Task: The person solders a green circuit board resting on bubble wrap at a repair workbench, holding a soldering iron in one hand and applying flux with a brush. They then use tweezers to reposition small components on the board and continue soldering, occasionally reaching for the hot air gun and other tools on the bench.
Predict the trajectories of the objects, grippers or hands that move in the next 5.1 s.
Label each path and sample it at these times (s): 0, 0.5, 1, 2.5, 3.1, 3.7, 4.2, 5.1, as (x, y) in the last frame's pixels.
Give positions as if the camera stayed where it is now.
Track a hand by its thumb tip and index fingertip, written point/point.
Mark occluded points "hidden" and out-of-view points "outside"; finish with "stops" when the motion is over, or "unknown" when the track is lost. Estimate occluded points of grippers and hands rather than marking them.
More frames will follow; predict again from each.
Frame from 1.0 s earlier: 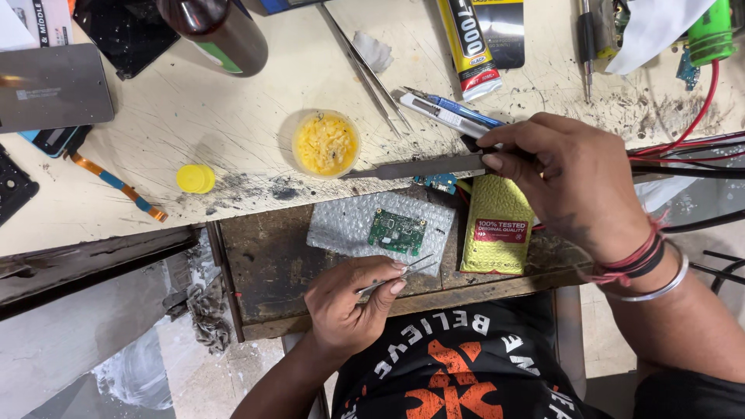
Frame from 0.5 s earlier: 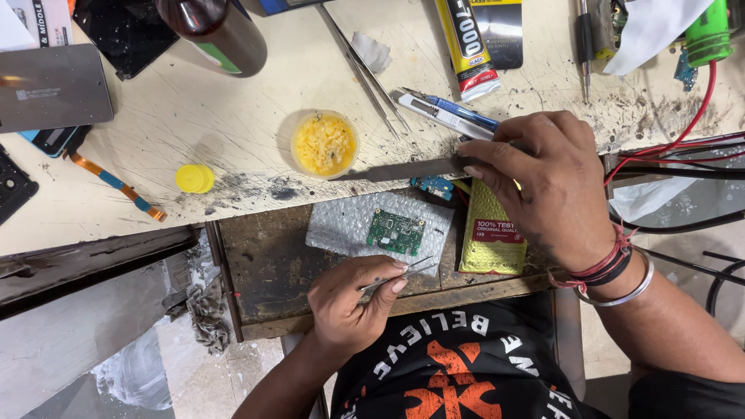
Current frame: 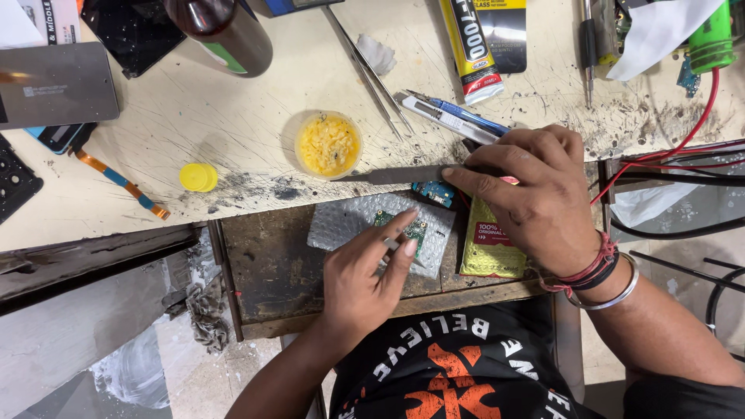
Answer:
metal tweezers: (391, 243) (404, 232) hidden hidden (396, 254) (436, 246) (410, 224) (411, 215)
left hand: (413, 243)/(415, 217) (425, 234)/(423, 194) (423, 230)/(420, 193) (420, 229)/(419, 194) (397, 261)/(395, 238) (422, 275)/(417, 257) (399, 253)/(410, 245) (397, 245)/(410, 249)
right hand: (481, 190)/(448, 170) (479, 195)/(445, 174) (481, 205)/(442, 183) (466, 191)/(442, 163) (504, 224)/(505, 210) (431, 260)/(427, 252) (464, 238)/(456, 226) (459, 235)/(454, 223)

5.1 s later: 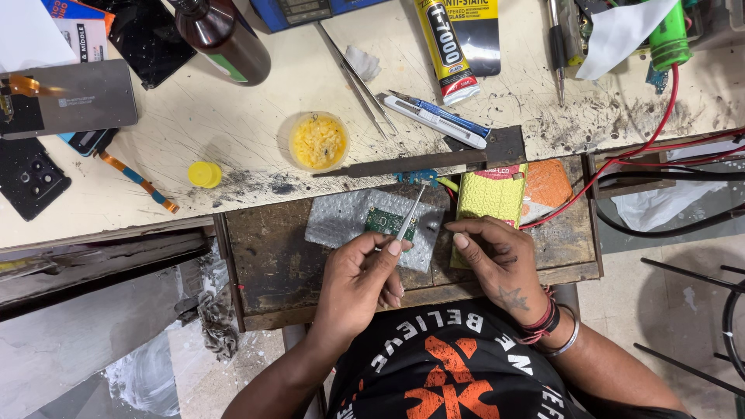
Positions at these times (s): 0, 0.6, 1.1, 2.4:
metal tweezers: (409, 218) (412, 216) (410, 215) (381, 214)
left hand: (395, 245)/(408, 251) (396, 246)/(408, 257) (395, 241)/(406, 258) (362, 231)/(371, 246)
right hand: (456, 237)/(452, 226) (444, 205)/(440, 188) (443, 210)/(438, 191) (661, 172)/(676, 159)

